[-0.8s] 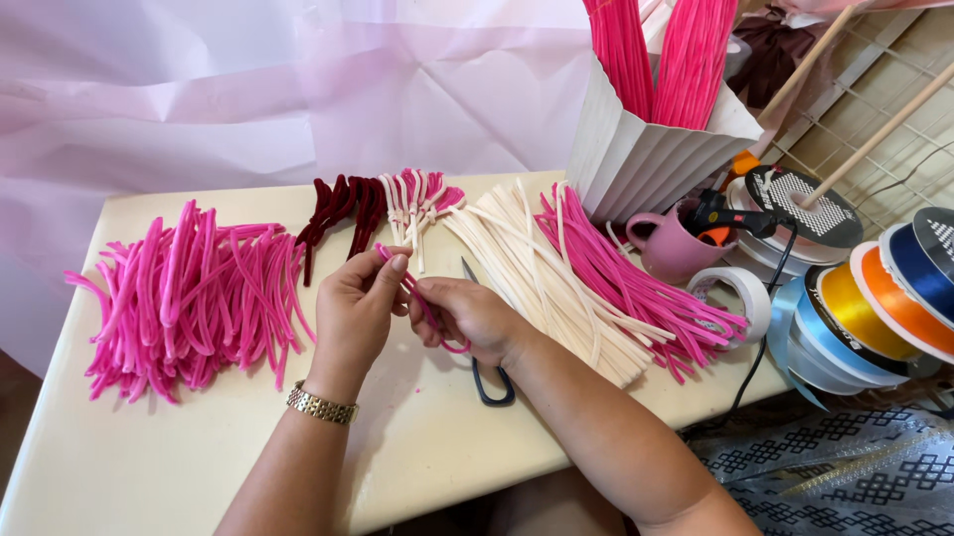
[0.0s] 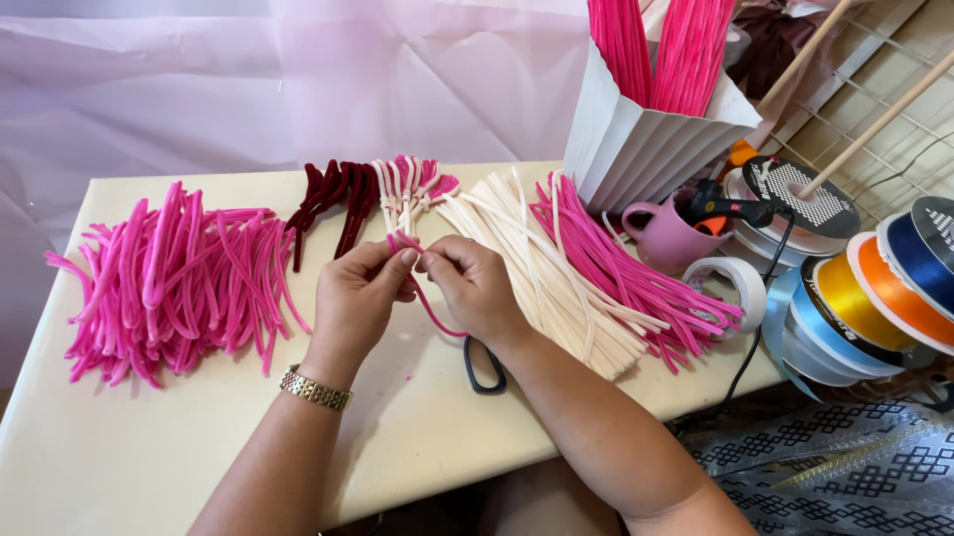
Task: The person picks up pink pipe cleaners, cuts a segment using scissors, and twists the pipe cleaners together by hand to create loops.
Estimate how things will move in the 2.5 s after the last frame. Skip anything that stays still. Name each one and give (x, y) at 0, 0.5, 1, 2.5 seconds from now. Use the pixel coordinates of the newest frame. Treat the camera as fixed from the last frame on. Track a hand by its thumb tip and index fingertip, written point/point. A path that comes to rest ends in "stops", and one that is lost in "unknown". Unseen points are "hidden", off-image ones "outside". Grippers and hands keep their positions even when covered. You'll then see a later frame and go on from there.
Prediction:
right hand: (425, 253)/(421, 270) (421, 269)/(431, 293) (414, 261)/(429, 286) (403, 268)/(417, 286)

